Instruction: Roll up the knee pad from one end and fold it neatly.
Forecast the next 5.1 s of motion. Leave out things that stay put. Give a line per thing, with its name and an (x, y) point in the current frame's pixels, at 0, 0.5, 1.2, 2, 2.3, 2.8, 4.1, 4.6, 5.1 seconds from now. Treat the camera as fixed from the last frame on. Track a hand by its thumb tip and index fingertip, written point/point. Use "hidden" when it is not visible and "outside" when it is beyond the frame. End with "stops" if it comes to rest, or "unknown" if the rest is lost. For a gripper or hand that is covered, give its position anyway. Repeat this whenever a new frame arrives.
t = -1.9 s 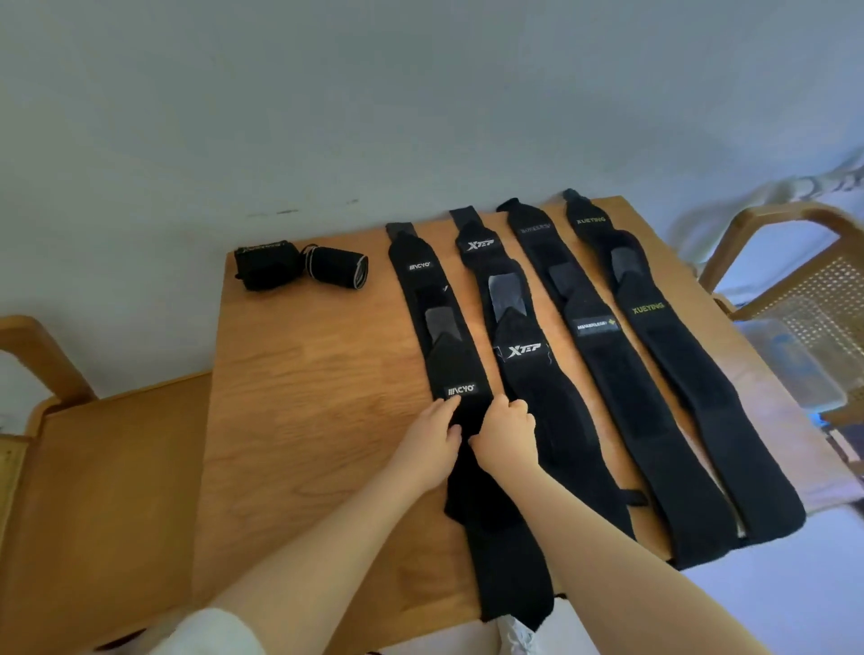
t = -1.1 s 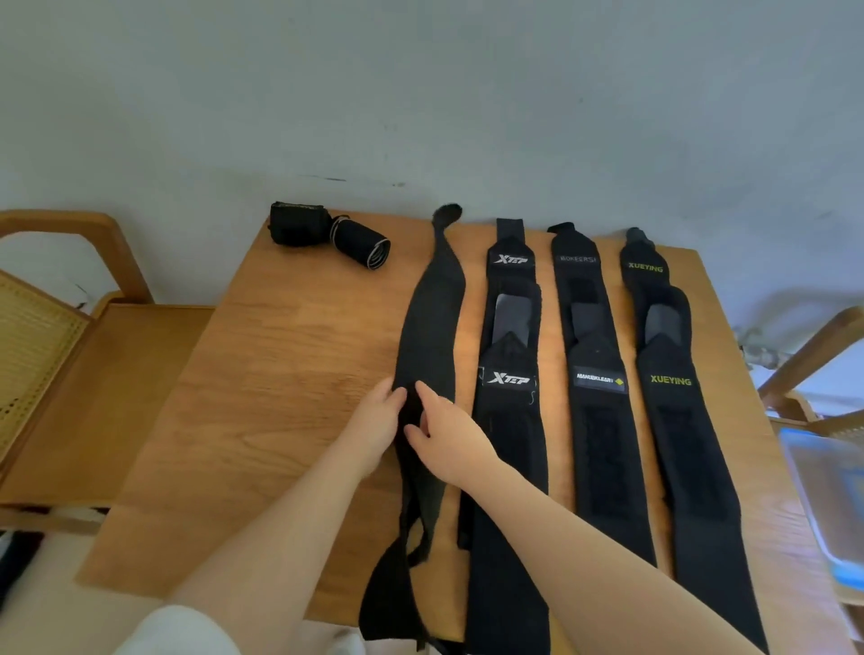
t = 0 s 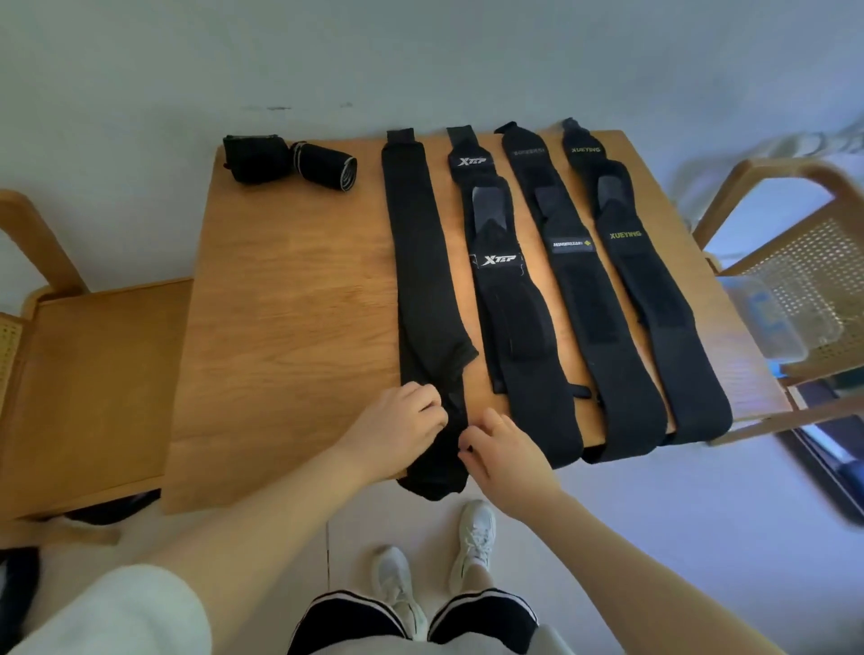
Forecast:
black INCYO knee wrap: (431, 321) (431, 328) (444, 349) (442, 349) (443, 345) (440, 337) (431, 308) stops
left hand: (444, 425)/(442, 428) (422, 488)/(423, 483) (455, 517)/(458, 504) (454, 525)/(462, 514) (469, 509)/(477, 502) (453, 505)/(468, 508) (442, 459)/(445, 433) (422, 475)/(446, 457) (445, 491)/(440, 470)
right hand: (456, 445)/(457, 440) (451, 489)/(447, 477) (486, 553)/(479, 522) (477, 544)/(480, 534) (479, 509)/(474, 497) (474, 532)/(478, 514) (469, 440)/(465, 428) (474, 462)/(483, 455) (475, 449)/(464, 427)

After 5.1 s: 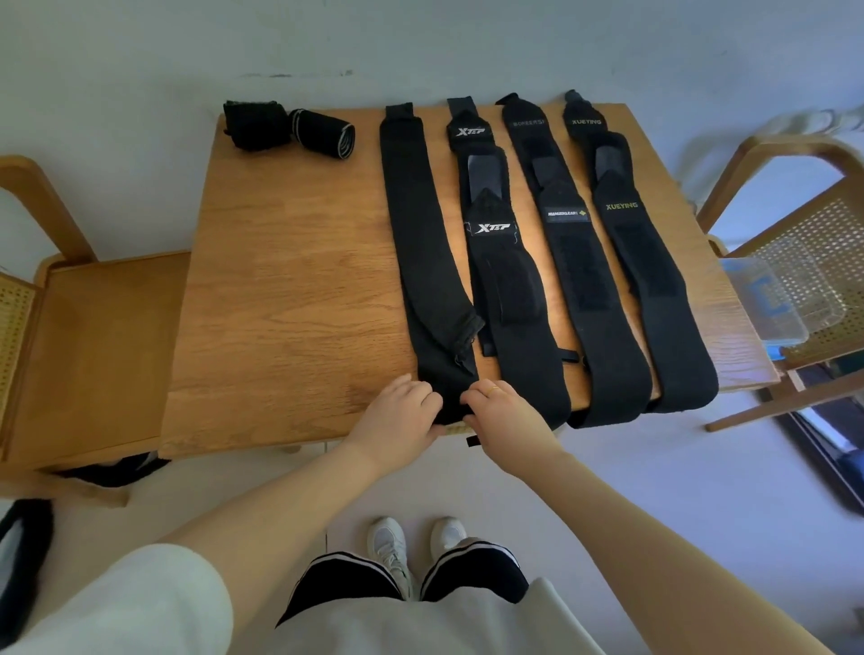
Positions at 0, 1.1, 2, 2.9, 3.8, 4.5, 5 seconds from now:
black INCYO knee wrap: (428, 270) (433, 267) (427, 255) (420, 246) (419, 235) (425, 214) (424, 201)
left hand: (431, 446)/(426, 425) (439, 382)/(442, 366) (431, 344)/(447, 331) (439, 354)/(444, 351) (429, 319)/(429, 318) (418, 299)/(427, 277) (429, 282)/(421, 257)
right hand: (461, 407)/(452, 387) (480, 439)/(478, 408) (462, 376)/(448, 362) (455, 366)/(436, 339) (457, 365)/(445, 343) (433, 300)/(430, 284) (437, 268)/(433, 255)

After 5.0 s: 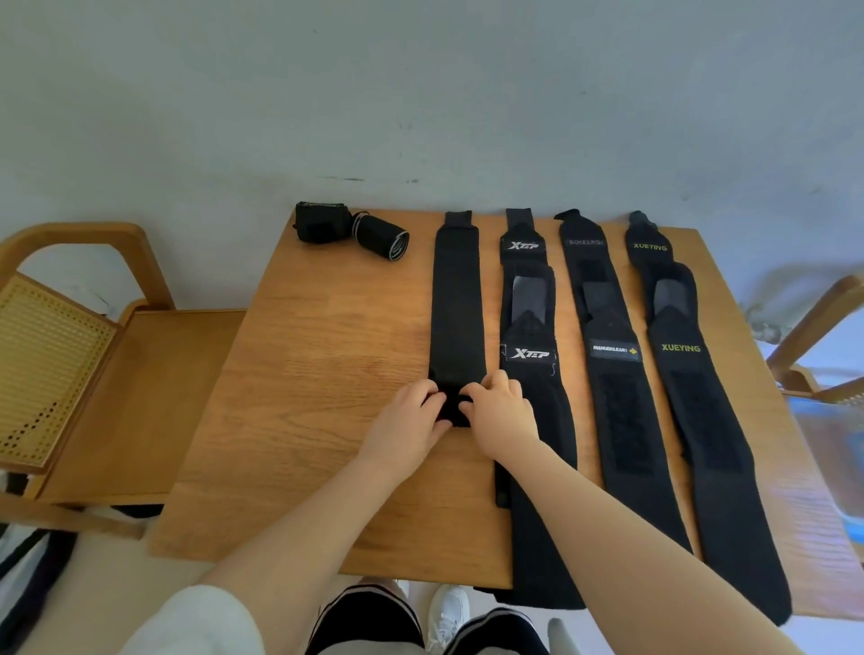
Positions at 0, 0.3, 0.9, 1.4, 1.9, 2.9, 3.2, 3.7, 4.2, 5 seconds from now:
black INCYO knee wrap: (458, 324) (456, 315) (456, 314) (458, 329) (458, 324) (494, 280) (485, 268) (467, 266) (481, 246) (478, 232)
left hand: (449, 412)/(446, 381) (447, 389)/(457, 359) (443, 380)/(454, 358) (455, 372)/(449, 343) (459, 287)/(455, 235) (457, 197)/(431, 171) (452, 203)/(431, 181) (432, 194)/(418, 167) (441, 160)/(430, 140) (441, 185)/(420, 135)
right hand: (461, 395)/(461, 376) (465, 375)/(474, 370) (459, 380)/(463, 364) (472, 367)/(472, 363) (496, 238)/(483, 284) (540, 251)/(548, 223) (495, 292)/(494, 271) (514, 238)/(534, 208) (485, 218)/(528, 118) (507, 219)/(496, 200)

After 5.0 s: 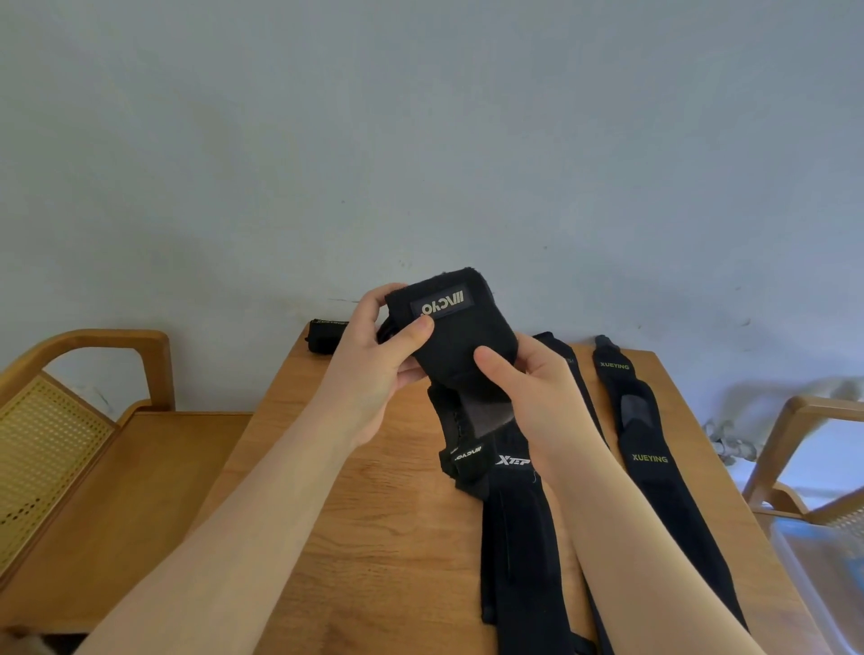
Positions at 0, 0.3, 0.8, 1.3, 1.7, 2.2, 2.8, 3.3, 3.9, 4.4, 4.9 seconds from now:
black INCYO knee wrap: (459, 354) (453, 354) (460, 364) (459, 382) (454, 370) (475, 391) (473, 393) (477, 408) (462, 420) (461, 399) (469, 396)
left hand: (433, 322)/(420, 289) (425, 315)/(420, 288) (429, 319)/(442, 320) (446, 315)/(456, 325) (459, 366)/(434, 289) (486, 378)/(462, 294) (482, 370)/(452, 310) (470, 401)/(453, 329) (464, 408)/(470, 357) (445, 377)/(440, 338) (454, 392)/(447, 331)
right hand: (480, 346)/(471, 332) (469, 347)/(468, 349) (461, 351)/(494, 338) (466, 340)/(474, 280) (474, 332)/(479, 321) (491, 330)/(484, 340) (468, 374)/(476, 323) (494, 351)/(479, 342) (472, 379)/(463, 358) (458, 391)/(452, 338) (486, 365)/(479, 337)

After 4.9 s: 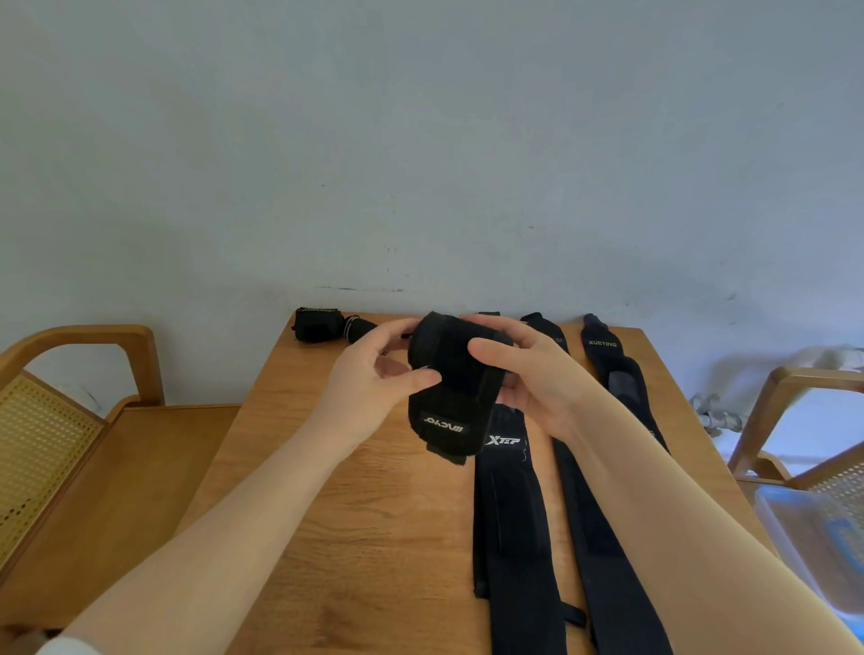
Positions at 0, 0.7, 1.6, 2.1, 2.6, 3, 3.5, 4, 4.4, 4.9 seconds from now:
black INCYO knee wrap: (454, 378) (471, 366) (445, 443) (381, 493) (368, 479) (359, 459) (344, 482) (343, 488) (346, 489) (347, 495)
left hand: (438, 374)/(429, 314) (451, 383)/(441, 321) (439, 460)/(441, 377) (384, 498)/(382, 455) (363, 494)/(365, 457) (360, 460)/(358, 459) (338, 493)/(347, 459) (330, 500)/(345, 470) (330, 501)/(339, 480) (329, 500)/(341, 481)
right hand: (469, 346)/(461, 319) (476, 366)/(487, 310) (420, 438)/(425, 385) (371, 486)/(392, 441) (373, 477)/(379, 470) (383, 481)/(382, 474) (366, 506)/(363, 484) (353, 473)/(355, 474) (349, 473)/(356, 467) (341, 485)/(356, 480)

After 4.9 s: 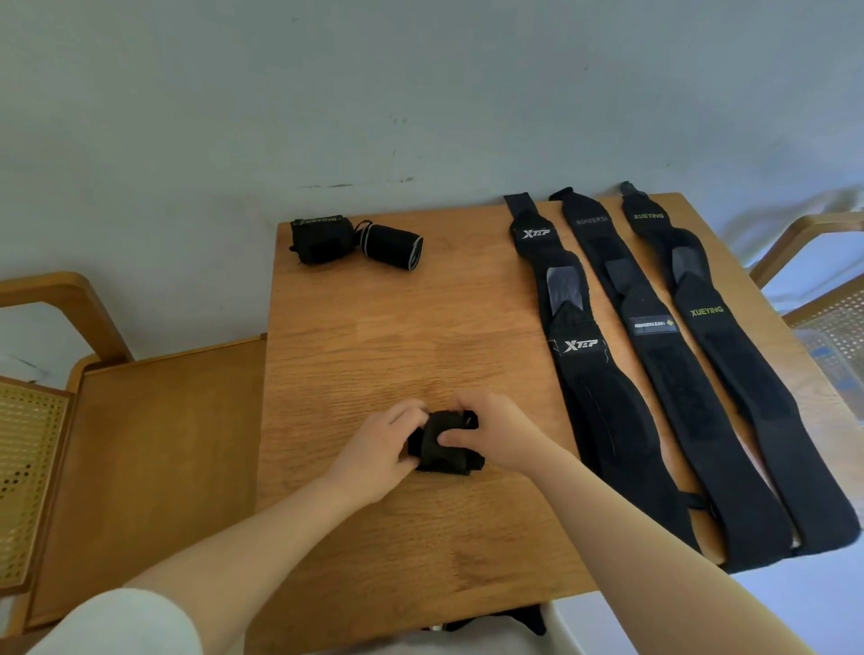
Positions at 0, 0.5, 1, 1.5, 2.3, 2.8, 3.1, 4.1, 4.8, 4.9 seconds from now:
black INCYO knee wrap: (444, 442) (445, 417) (447, 414) (447, 398) (507, 368) (502, 325) (508, 247) (470, 203) (486, 218) (486, 218)
left hand: (423, 449)/(429, 426) (438, 434)/(448, 382) (440, 428)/(446, 381) (441, 408)/(439, 371) (475, 347)/(477, 325) (495, 299)/(494, 307) (480, 223)/(487, 248) (497, 230)/(485, 192) (594, 348)/(579, 331) (617, 330)/(602, 326)
right hand: (438, 434)/(453, 425) (457, 448)/(462, 432) (441, 412)/(438, 387) (462, 418)/(446, 395) (515, 358)/(498, 339) (544, 283)/(519, 301) (504, 277)/(512, 226) (575, 264)/(578, 245) (617, 360)/(603, 355) (618, 346)/(604, 340)

